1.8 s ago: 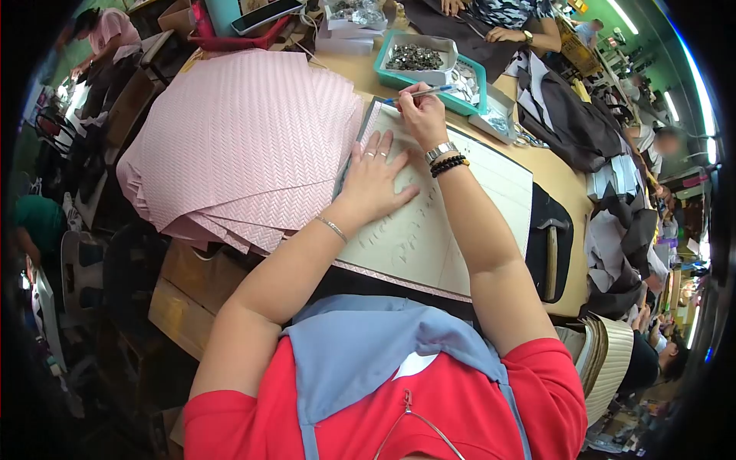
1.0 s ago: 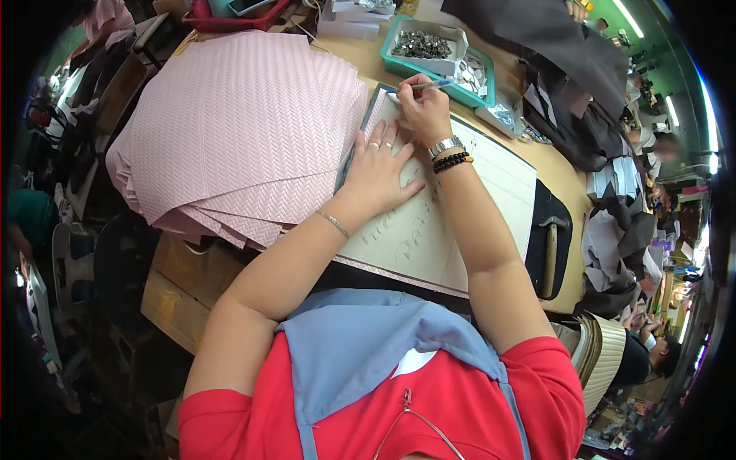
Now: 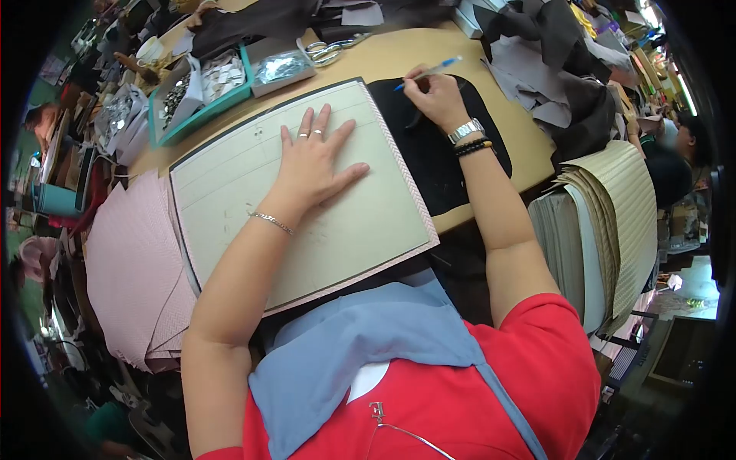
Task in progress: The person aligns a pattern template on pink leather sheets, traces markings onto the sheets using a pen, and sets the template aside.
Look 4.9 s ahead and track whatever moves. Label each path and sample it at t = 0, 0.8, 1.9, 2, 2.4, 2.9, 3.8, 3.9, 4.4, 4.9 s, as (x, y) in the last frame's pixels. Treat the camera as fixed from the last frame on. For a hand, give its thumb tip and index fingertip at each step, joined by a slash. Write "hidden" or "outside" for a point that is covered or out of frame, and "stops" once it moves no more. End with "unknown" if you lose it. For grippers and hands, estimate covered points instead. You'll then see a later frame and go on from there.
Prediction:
clear ballpoint pen with blue end: (428, 72) (422, 74) (397, 264) (405, 296) (386, 312) (461, 138) (483, 145) (453, 139) (138, 354) (133, 341)
stack of pink leather sheets: (136, 270) (136, 270) (136, 270) (136, 270) (136, 270) (136, 270) (136, 270) (151, 287) (137, 292) (135, 280)
blue pen tip cap: (399, 87) (401, 83) hidden hidden hidden hidden hidden hidden (108, 342) (108, 327)
right hand: (407, 83)/(408, 80) (407, 81)/(408, 78) (376, 299)/(380, 284) (382, 313)/(381, 286) (376, 323)/(373, 313) (484, 141)/(475, 143) (476, 130)/(462, 118) (429, 122)/(415, 106) (161, 372)/(135, 362) (144, 347)/(130, 346)

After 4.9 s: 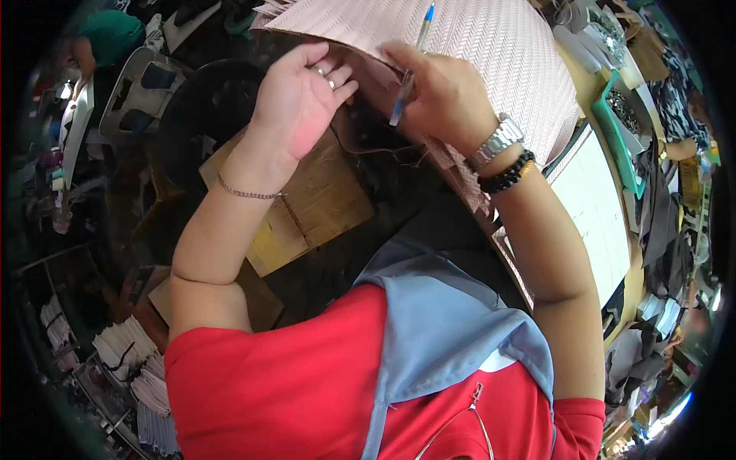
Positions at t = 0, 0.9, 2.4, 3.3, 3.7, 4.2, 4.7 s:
clear ballpoint pen with blue end: (412, 67) (413, 67) (609, 279) (376, 76) (395, 77) (376, 83) (392, 75)
stack of pink leather sheets: (460, 52) (461, 51) (454, 60) (454, 60) (454, 77) stops
small dark pouch with gold snap: hidden (357, 110) (594, 271) (339, 143) (318, 122) (319, 106) (338, 120)
blue pen tip cap: (429, 13) (428, 14) (644, 250) (370, 39) (374, 36) (380, 34) hidden
left hand: (323, 41)/(340, 34) (369, 150)/(365, 154) (573, 274)/(612, 264) (328, 146)/(343, 129) (304, 125)/(312, 108) (302, 108)/(301, 89) (337, 125)/(346, 109)
right hand: (404, 88)/(393, 55) (404, 85)/(392, 55) (585, 272)/(606, 270) (386, 111)/(365, 73) (399, 93)/(375, 58) (372, 96)/(366, 74) (392, 81)/(388, 72)

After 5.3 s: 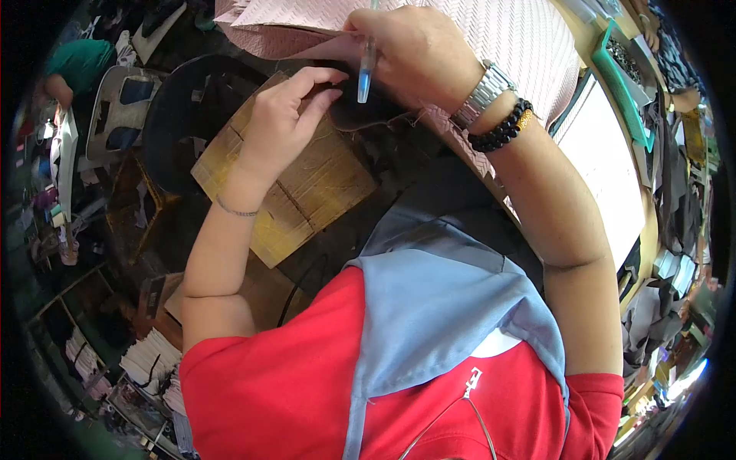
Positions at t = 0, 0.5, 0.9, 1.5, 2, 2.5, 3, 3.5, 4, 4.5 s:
stack of pink leather sheets: (449, 34) (452, 37) (443, 16) (450, 3) (454, 5) (441, 7) (437, 9) (437, 9) (441, 4) (447, 0)
left hand: (339, 97)/(343, 82) (351, 142)/(366, 127) (359, 95)/(364, 89) (370, 96)/(383, 77) (365, 87)/(379, 69) (337, 100)/(339, 85) (323, 90)/(319, 68) (319, 84)/(325, 76) (317, 92)/(332, 84) (318, 86)/(335, 76)
right hand: (377, 40)/(378, 40) (372, 46)/(364, 37) (373, 47)/(360, 35) (370, 54)/(369, 49) (365, 52)/(364, 48) (370, 48)/(358, 37) (374, 45)/(361, 34) (373, 45)/(358, 35) (376, 47)/(363, 40) (373, 50)/(366, 44)

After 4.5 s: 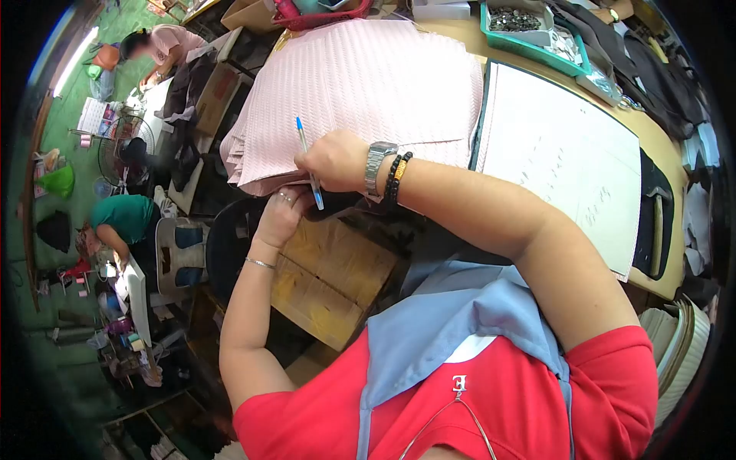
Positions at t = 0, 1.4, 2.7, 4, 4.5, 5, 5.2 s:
clear ballpoint pen with blue end: (309, 163) (320, 188) (615, 141) (637, 160) (628, 131) (644, 119) (630, 116)
thin yellow pen refill: hidden hidden (592, 152) (615, 171) stops
blue pen tip cap: (299, 123) (300, 151) (624, 116) hidden hidden hidden hidden
left hand: (305, 205)/(312, 194) (326, 209)/(317, 202) (599, 174)/(594, 158) (639, 151)/(625, 104) (631, 131)/(628, 129) (648, 137)/(648, 128) (630, 129)/(627, 118)
right hand: (317, 171)/(313, 169) (328, 206)/(326, 201) (608, 162)/(613, 127) (648, 167)/(637, 182) (646, 162)/(634, 168) (646, 163)/(634, 176) (641, 162)/(635, 168)

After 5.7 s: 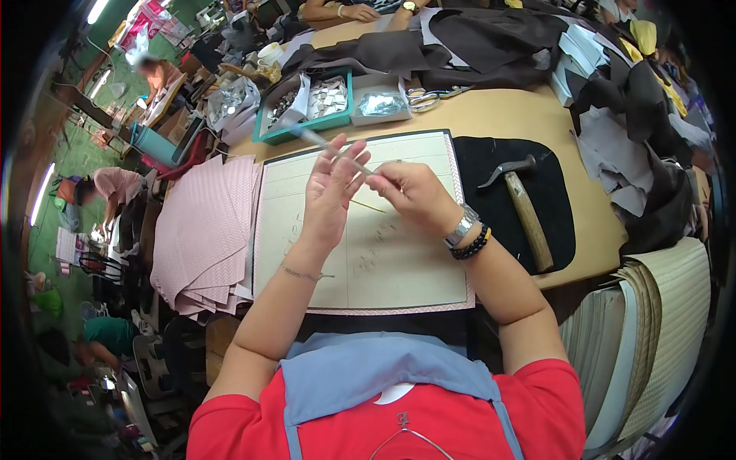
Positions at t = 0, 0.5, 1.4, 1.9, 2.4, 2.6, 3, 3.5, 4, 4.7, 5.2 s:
clear ballpoint pen with blue end: (333, 151) (331, 151) (297, 186) (301, 186) (304, 187) (305, 186) (308, 185) (310, 183) (283, 180) (298, 183) (299, 184)
thin yellow pen refill: (366, 206) (366, 206) (353, 199) (496, 122) (500, 134) (510, 123) (499, 137) hidden hidden hidden hidden
thin yellow pen refill: hidden hidden (336, 174) (340, 176) (344, 178) (346, 178) (357, 181) (361, 180) (368, 124) (505, 137) (502, 139)
blue pen tip cap: hidden (376, 177) (420, 158) (440, 149) (481, 184) stops
left hand: (346, 152)/(348, 147) (351, 162)/(353, 150) (310, 173)/(307, 175) (312, 175)/(309, 177) (316, 175)/(314, 176) (318, 175)/(315, 176) (324, 176)/(322, 176) (329, 173)/(327, 175) (294, 167)/(294, 170) (317, 176)/(316, 178) (318, 177)/(317, 178)
right hand: (373, 183)/(378, 186) (374, 184)/(377, 185) (376, 209)/(373, 197) (481, 136)/(481, 133) (491, 143)/(491, 140) (500, 128)/(500, 126) (492, 138)/(492, 136) (461, 128)/(459, 120) (388, 134)/(396, 133) (489, 139)/(488, 135) (489, 143)/(489, 140)

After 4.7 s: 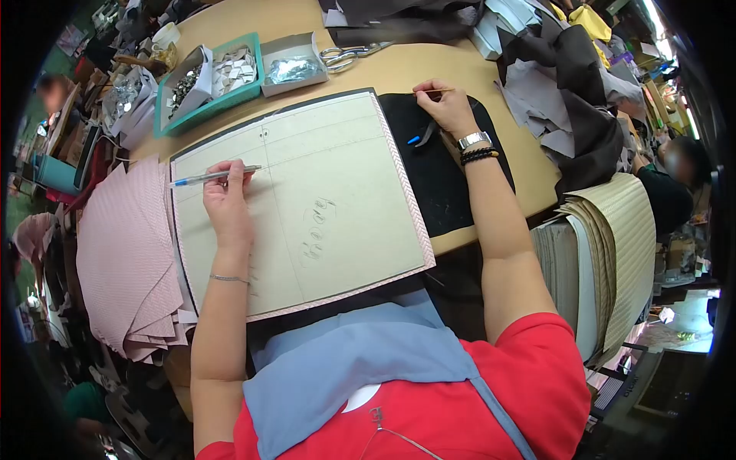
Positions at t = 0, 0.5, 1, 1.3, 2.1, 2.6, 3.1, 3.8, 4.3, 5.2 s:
clear ballpoint pen with blue end: (216, 175) (218, 176) (218, 176) (219, 175) (220, 182) (232, 185) (228, 185) (239, 194) (246, 198) (250, 203)
thin yellow pen refill: hidden hidden hidden hidden (290, 190) (300, 198) (244, 176) (285, 182) hidden hidden
blue pen tip cap: (414, 140) (414, 140) (414, 140) (414, 140) (414, 140) (414, 140) (388, 148) (322, 170) (299, 188) (308, 193)
left hand: (237, 162)/(235, 164) (238, 162)/(236, 163) (239, 163)/(236, 163) (238, 163)/(231, 159) (228, 171)/(229, 163) (253, 180)/(248, 169) (215, 179)/(229, 176) (247, 184)/(247, 177) (256, 188)/(251, 179) (270, 195)/(261, 184)
right hand: (419, 94)/(416, 90) (418, 98)/(416, 95) (421, 96)/(421, 93) (429, 80)/(427, 78) (302, 213)/(319, 210) (318, 210)/(333, 204) (403, 135)/(410, 132) (337, 175)/(332, 160) (314, 193)/(308, 181) (300, 213)/(294, 173)

